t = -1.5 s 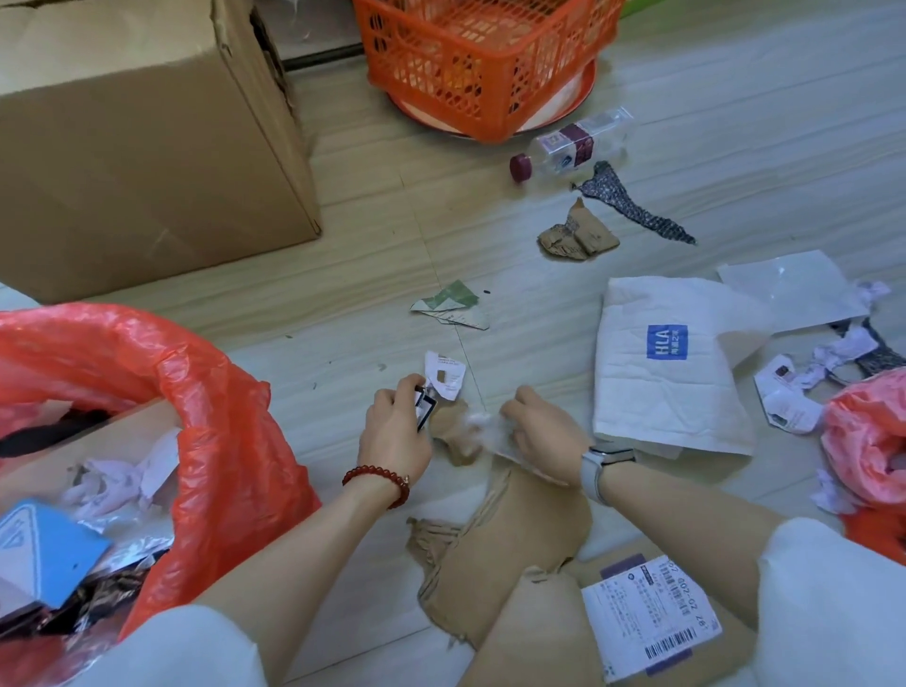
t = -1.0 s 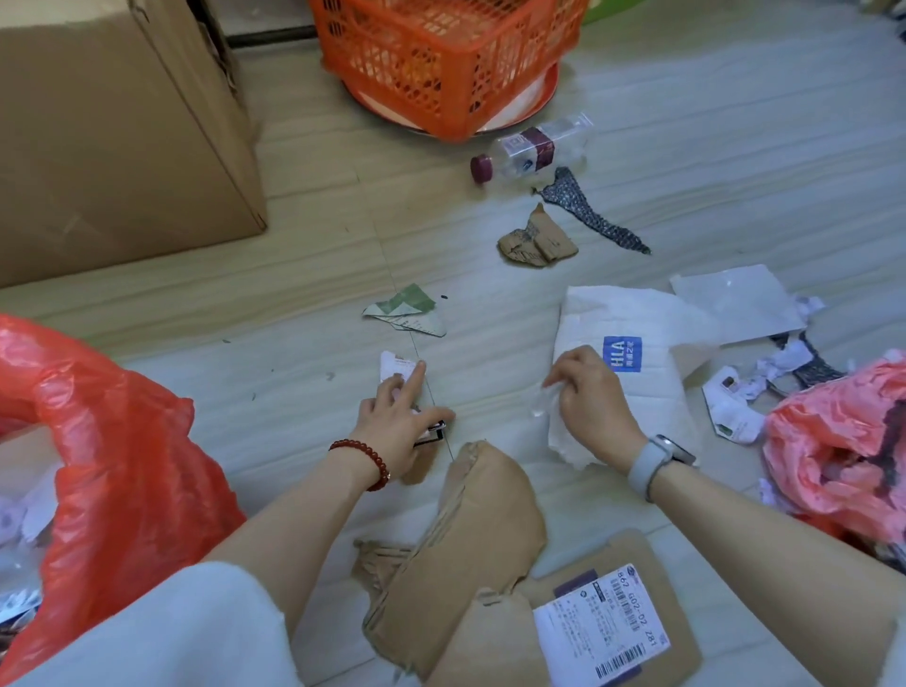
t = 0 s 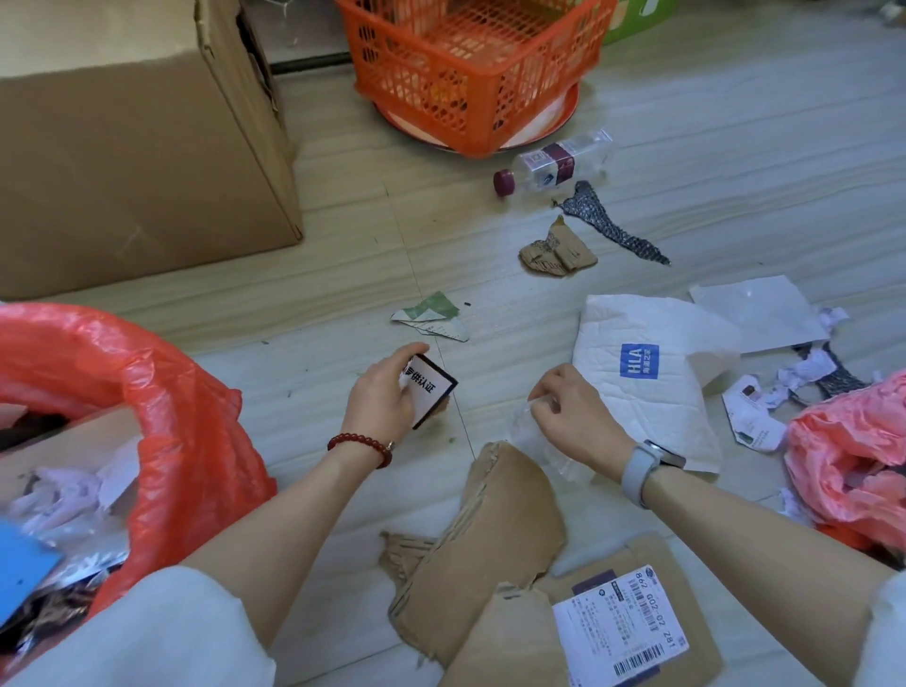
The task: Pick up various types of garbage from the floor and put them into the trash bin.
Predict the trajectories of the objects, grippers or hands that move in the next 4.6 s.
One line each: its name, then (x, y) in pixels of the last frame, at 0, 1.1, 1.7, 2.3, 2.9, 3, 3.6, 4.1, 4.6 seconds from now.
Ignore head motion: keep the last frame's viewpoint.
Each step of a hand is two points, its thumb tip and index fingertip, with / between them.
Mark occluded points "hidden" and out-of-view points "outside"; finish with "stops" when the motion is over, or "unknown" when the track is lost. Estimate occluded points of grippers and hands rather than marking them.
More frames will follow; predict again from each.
white bag with blue HLA logo: (648, 375) (648, 375) (648, 375) (626, 370) (497, 387) (477, 398) (449, 437) (476, 383) (311, 197)
black-edged white label card: (426, 387) (45, 464) (42, 557) stops
crumpled clear plastic wrap: (545, 442) (39, 440) (92, 444) stops
small brown cardboard scrap: (437, 408) hidden (381, 455) stops
left hand: (394, 379)/(423, 341) outside (250, 277)/(245, 221) (548, 387)/(502, 327) (516, 355)/(482, 288) (474, 338)/(468, 323) (444, 273)/(462, 318) (514, 430)/(476, 255) (332, 252)/(300, 138)
right hand: (538, 394)/(529, 398) outside (375, 241)/(360, 218) (644, 398)/(647, 368) (498, 386)/(501, 349) (499, 383)/(536, 311) (457, 436)/(492, 400) (475, 345)/(438, 351) (383, 224)/(359, 182)

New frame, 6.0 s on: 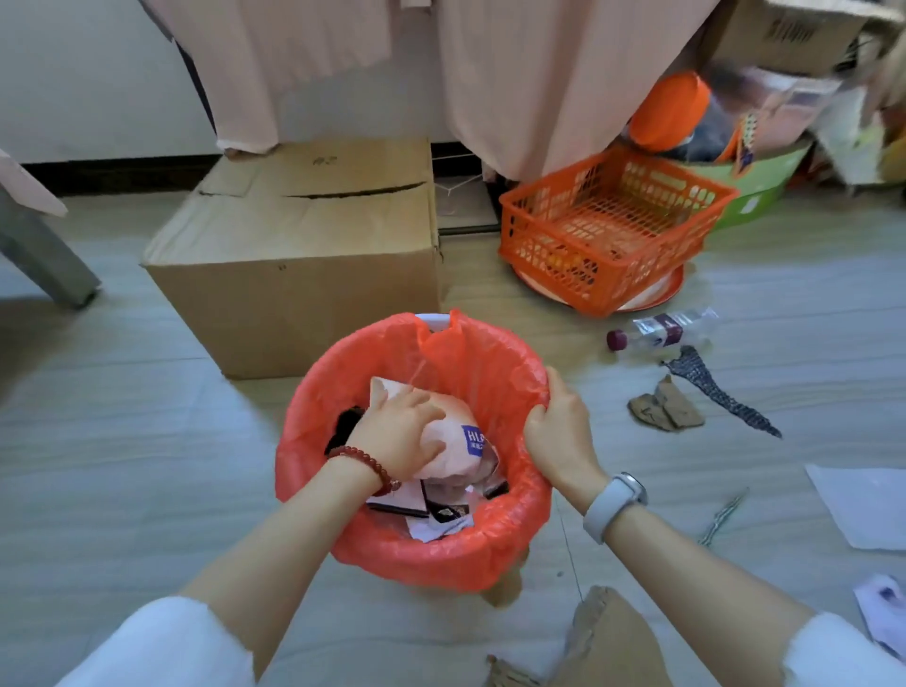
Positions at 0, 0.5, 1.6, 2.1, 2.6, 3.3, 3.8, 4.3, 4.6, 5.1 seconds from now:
trash bin with red liner: (418, 450) (381, 438) (381, 438) (381, 438) (381, 438) (371, 432) (613, 375) (708, 358) (695, 357) (695, 357)
white bag with blue HLA logo: (439, 432) (751, 361) stops
green and white paper scrap: hidden hidden (539, 448) (624, 431) (448, 356) hidden hidden hidden hidden hidden
green striped wrapper scrap: (723, 517) (723, 517) (697, 551) (733, 469) (562, 333) hidden hidden hidden hidden hidden
left hand: (444, 435)/(447, 405) (674, 417)/(683, 402) (584, 479)/(557, 434) (635, 427)/(634, 408) (474, 334)/(459, 306) (544, 416)/(525, 345) (725, 443)/(738, 421) (715, 439)/(758, 407) outside outside
right hand: (543, 408)/(531, 372) (697, 446)/(669, 442) (711, 553)/(689, 549) (717, 482)/(710, 494) (528, 375)/(521, 372) (754, 428)/(729, 424) (789, 440)/(775, 377) (824, 433)/(809, 405) outside outside

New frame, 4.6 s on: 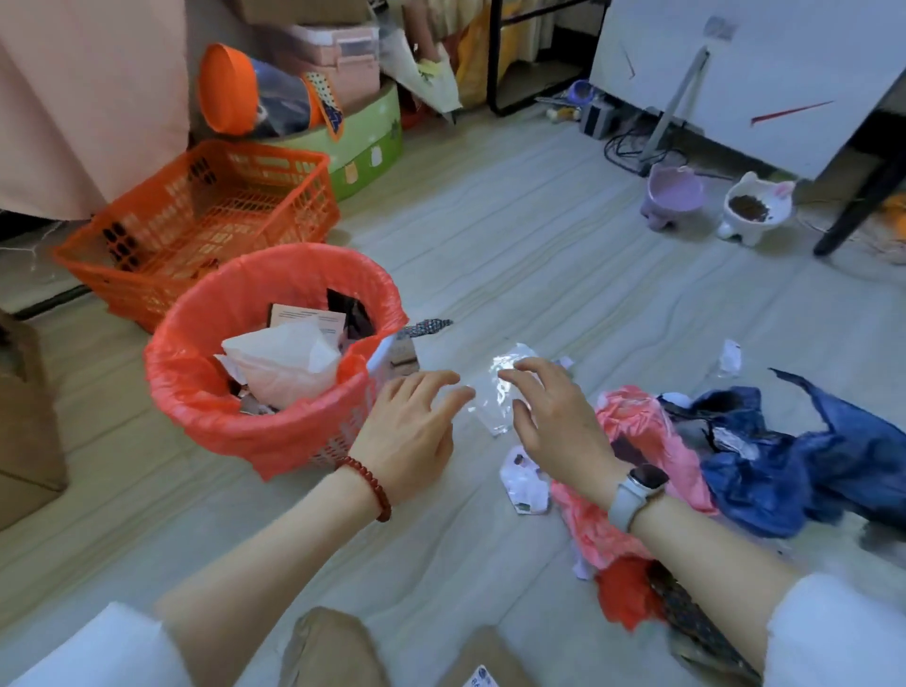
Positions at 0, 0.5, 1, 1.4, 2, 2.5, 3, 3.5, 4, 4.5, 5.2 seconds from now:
trash bin with red liner: (280, 357) (280, 357) (280, 357) (280, 357) (280, 357) (280, 357) (358, 380) (374, 394) (301, 397) stops
pink plastic mailer bag: (630, 467) (611, 483) (582, 452) (488, 428) (490, 353) (278, 254) (284, 357) (283, 337) (280, 326) stops
torn white label scrap: (524, 482) (524, 482) (524, 482) (524, 482) (524, 482) (524, 482) (524, 482) (524, 482) (524, 482) (519, 474) (553, 526)
red plastic scrap: (627, 592) (627, 592) (627, 592) (627, 592) (627, 592) (627, 592) (627, 592) (627, 592) (627, 592) (613, 592) (699, 596)
left hand: (431, 423)/(457, 394) (529, 438)/(539, 402) (598, 440)/(552, 371) (493, 388)/(524, 363) (485, 312)/(504, 272) (195, 234)/(200, 223) (181, 337)/(175, 292) (180, 338)/(176, 293) (433, 275)/(446, 261) (576, 569)/(564, 491) (537, 554)/(551, 542)
right hand: (512, 398)/(494, 374) (597, 447)/(607, 403) (593, 409)/(597, 398) (650, 364)/(620, 320) (479, 360)/(513, 291) (300, 285)/(277, 209) (279, 417)/(252, 370) (261, 391)/(257, 358) (490, 282)/(476, 287) (616, 599)/(605, 536) (714, 596)/(686, 567)

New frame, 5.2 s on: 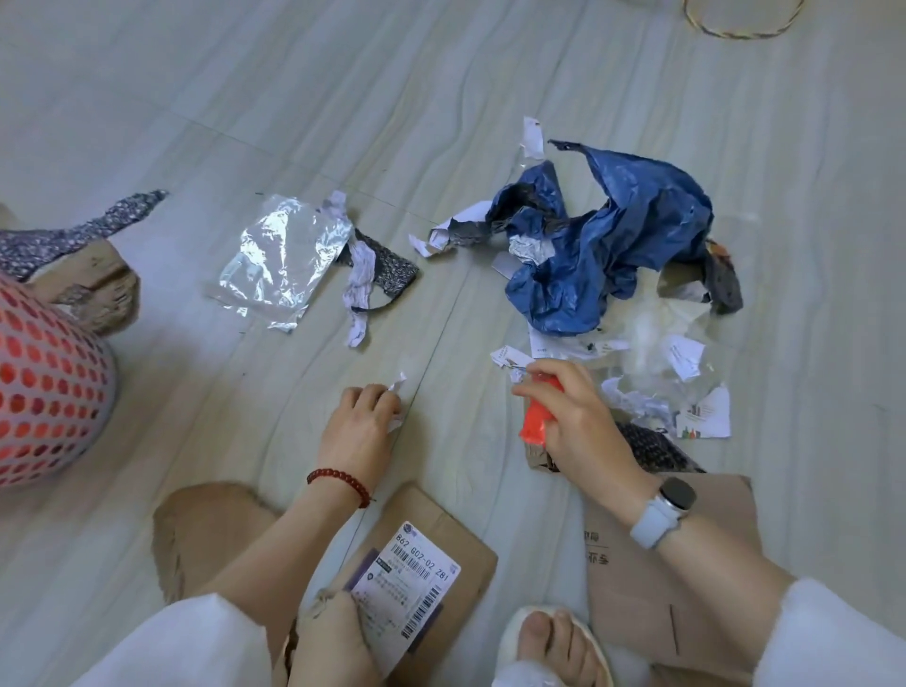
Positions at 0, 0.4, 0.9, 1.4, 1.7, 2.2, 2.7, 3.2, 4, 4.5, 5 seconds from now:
trash bin with red liner: (47, 382) (47, 382) (47, 382) (47, 382) (47, 382) (47, 382) (64, 328) outside stops
flat glossy plastic pouch: (280, 261) (280, 261) (280, 261) (280, 261) (280, 261) (280, 261) (280, 261) (280, 261) (301, 247) (270, 277) (183, 158)
torn white label scrap: (394, 401) (393, 416) (390, 413) (152, 290) outside outside hidden hidden hidden hidden hidden
white paper and black bubble wrap scrap: (372, 278) (372, 278) (372, 278) (372, 278) (372, 278) (372, 278) (372, 278) (372, 278) (361, 284) (363, 286) (305, 204)
red plastic scrap: (538, 411) (601, 432) (563, 466) (487, 333) (80, 78) hidden hidden hidden hidden hidden outside
black bubble wrap strip: (651, 449) (557, 441) (544, 444) (450, 321) (122, 152) outside outside outside stops
left hand: (381, 440)/(390, 422) (376, 423)/(395, 365) (372, 429)/(393, 370) (303, 289)/(321, 227) outside outside outside outside (319, 293)/(289, 252) (243, 322)/(237, 324) (142, 190)/(134, 159)
right hand: (546, 416)/(519, 395) (614, 420)/(572, 384) (570, 472)/(534, 419) (443, 275)/(420, 271) outside unknown

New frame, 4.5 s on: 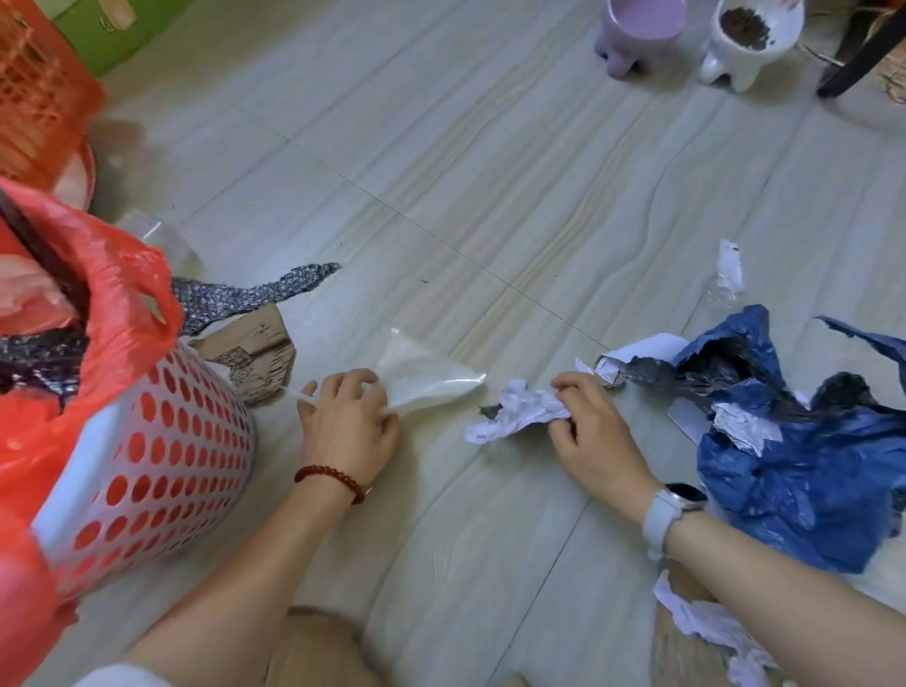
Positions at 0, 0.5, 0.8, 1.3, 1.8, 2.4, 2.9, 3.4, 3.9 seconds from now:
flat glossy plastic pouch: (420, 375) (414, 298) outside outside outside outside outside outside outside
white paper and black bubble wrap scrap: (520, 411) (506, 341) (232, 170) outside outside outside (115, 449) outside hidden
left hand: (385, 420)/(378, 421) (366, 327)/(365, 291) outside outside outside (50, 486)/(21, 355) (103, 512)/(42, 373) outside (674, 291)/(677, 237)
right hand: (557, 410)/(551, 408) (559, 320)/(541, 319) (367, 167)/(323, 183) outside (34, 377)/(47, 377) outside/(17, 272) (135, 497)/(89, 381) outside (828, 254)/(774, 227)

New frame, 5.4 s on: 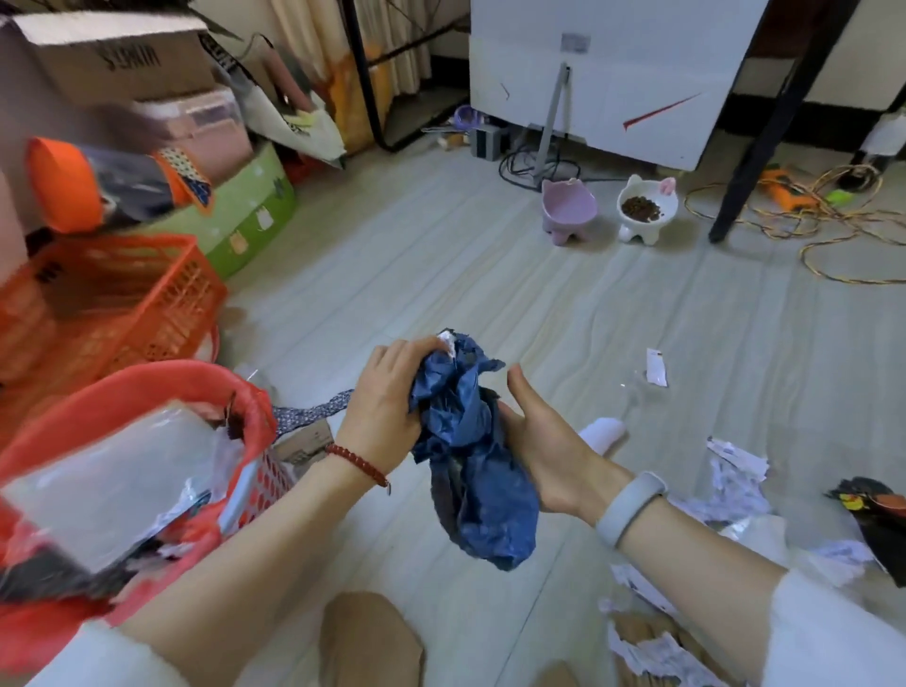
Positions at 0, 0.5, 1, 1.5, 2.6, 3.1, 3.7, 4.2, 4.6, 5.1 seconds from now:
trash bin with red liner: (134, 503) (134, 503) (175, 504) (193, 495) (211, 494) (217, 491) (234, 484) (205, 504) (205, 504) hidden
blue plastic mailer bag: (471, 446) (270, 321) (164, 522) (205, 516) (202, 496) (155, 488) (200, 479) (191, 479) (191, 479) hidden
left hand: (420, 389)/(447, 341) (172, 342)/(200, 321) outside outside outside outside outside (72, 345)/(80, 326) (525, 441)/(529, 427) (703, 658)/(663, 546)
right hand: (509, 365)/(446, 393) (253, 302)/(248, 262) (159, 570)/(107, 523) (185, 570)/(162, 529) (176, 567)/(152, 495) (113, 507)/(121, 446) (170, 560)/(120, 494) (157, 338)/(160, 347) (621, 425)/(610, 407) (701, 613)/(699, 530)

